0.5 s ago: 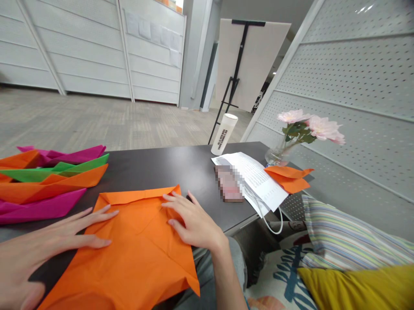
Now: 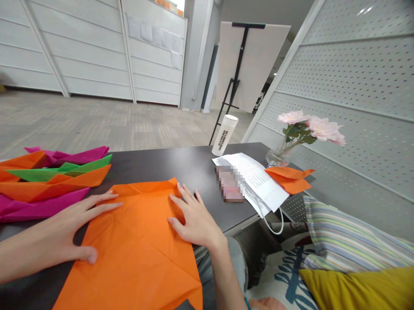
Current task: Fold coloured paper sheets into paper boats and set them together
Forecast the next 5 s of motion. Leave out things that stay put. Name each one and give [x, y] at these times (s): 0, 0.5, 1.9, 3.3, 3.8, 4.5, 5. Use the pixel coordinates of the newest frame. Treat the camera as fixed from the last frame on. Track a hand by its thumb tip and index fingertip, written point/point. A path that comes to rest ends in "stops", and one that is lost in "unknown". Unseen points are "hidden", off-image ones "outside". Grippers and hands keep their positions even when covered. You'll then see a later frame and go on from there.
orange paper sheet: [137, 247] [138, 247] [132, 267] [143, 212] [143, 211] [149, 215] [138, 235]
left hand: [101, 247]/[119, 206] [106, 252]/[119, 210] [85, 261]/[114, 231] [118, 242]/[138, 220] [120, 238]/[137, 213] [114, 236]/[135, 223] [114, 245]/[126, 226]
right hand: [171, 221]/[169, 197] [167, 221]/[164, 202] [181, 254]/[169, 251] [139, 240]/[134, 216] [144, 244]/[152, 212] [167, 224]/[166, 239] [146, 249]/[137, 241]

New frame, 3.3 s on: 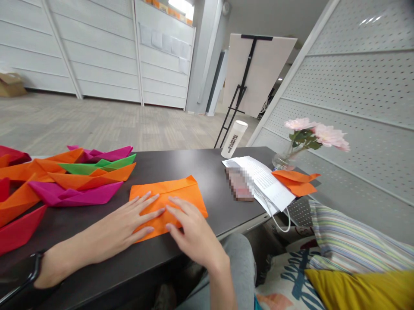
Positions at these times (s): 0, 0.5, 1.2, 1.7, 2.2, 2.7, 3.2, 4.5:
orange paper sheet: [168, 205] [167, 204] [173, 208] [165, 223] [164, 225] [167, 222] [166, 210] [164, 206]
left hand: [148, 229]/[164, 212] [149, 226]/[161, 206] [144, 224]/[160, 215] [146, 231]/[152, 216] [113, 287]/[152, 221] [131, 271]/[161, 232] [142, 236]/[152, 230] [149, 208]/[146, 191]
right hand: [168, 227]/[163, 207] [171, 231]/[175, 206] [190, 215]/[188, 229] [175, 234]/[167, 227] [182, 289]/[170, 230] [185, 257]/[174, 225] [184, 228]/[176, 221] [188, 210]/[196, 185]

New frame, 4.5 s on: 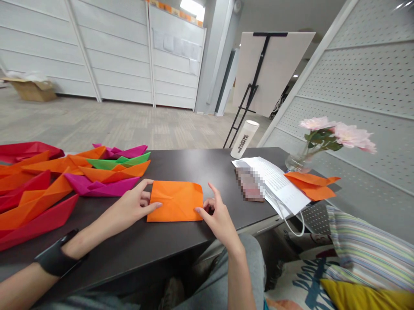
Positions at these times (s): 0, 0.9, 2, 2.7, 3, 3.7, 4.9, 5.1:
orange paper sheet: [176, 201] [180, 198] [175, 194] [181, 203] [181, 200] [180, 193] [176, 202] [174, 209]
left hand: [163, 203]/[159, 187] [167, 222]/[178, 207] [158, 198]/[160, 180] [165, 221]/[174, 219] [164, 220]/[173, 217] [168, 220]/[175, 216] [165, 259]/[188, 227] [142, 281]/[179, 229]
right hand: [198, 207]/[206, 183] [175, 225]/[169, 207] [192, 218]/[187, 207] [214, 219]/[195, 212] [199, 235]/[185, 222] [196, 207]/[192, 205] [189, 218]/[184, 203] [189, 217]/[183, 213]

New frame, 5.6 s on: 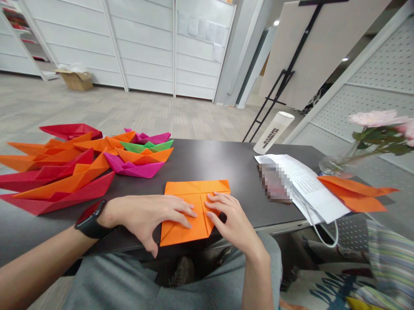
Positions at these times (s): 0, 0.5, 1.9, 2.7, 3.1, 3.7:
orange paper sheet: [196, 208] [197, 202] [193, 195] stops
left hand: [161, 252]/[195, 230] [184, 198]/[188, 194] [189, 204]/[195, 199] [182, 203]/[195, 203] [186, 204]/[196, 202] [191, 213]/[196, 206]
right hand: [209, 212]/[203, 205] [204, 217]/[198, 204] [200, 207]/[192, 195] [208, 190]/[202, 176] [209, 187]/[200, 180] [208, 193]/[199, 194]

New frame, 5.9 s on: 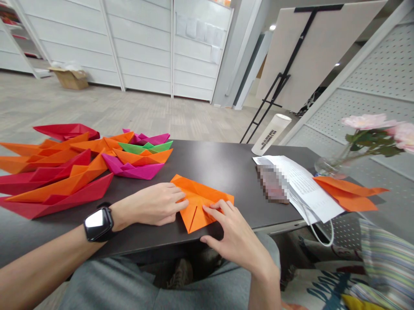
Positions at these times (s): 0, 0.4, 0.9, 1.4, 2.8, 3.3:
orange paper sheet: [199, 202] [200, 196] [198, 196] [198, 196] [199, 190] [199, 189]
left hand: [179, 211]/[183, 209] [183, 193]/[186, 192] [182, 180]/[179, 178] [179, 188]/[176, 177] [172, 195]/[172, 197] [173, 189]/[175, 188]
right hand: [205, 239]/[202, 210] [218, 204]/[210, 205] [215, 181]/[213, 179] [216, 190]/[212, 181] [223, 205]/[214, 198] [222, 203]/[217, 201]

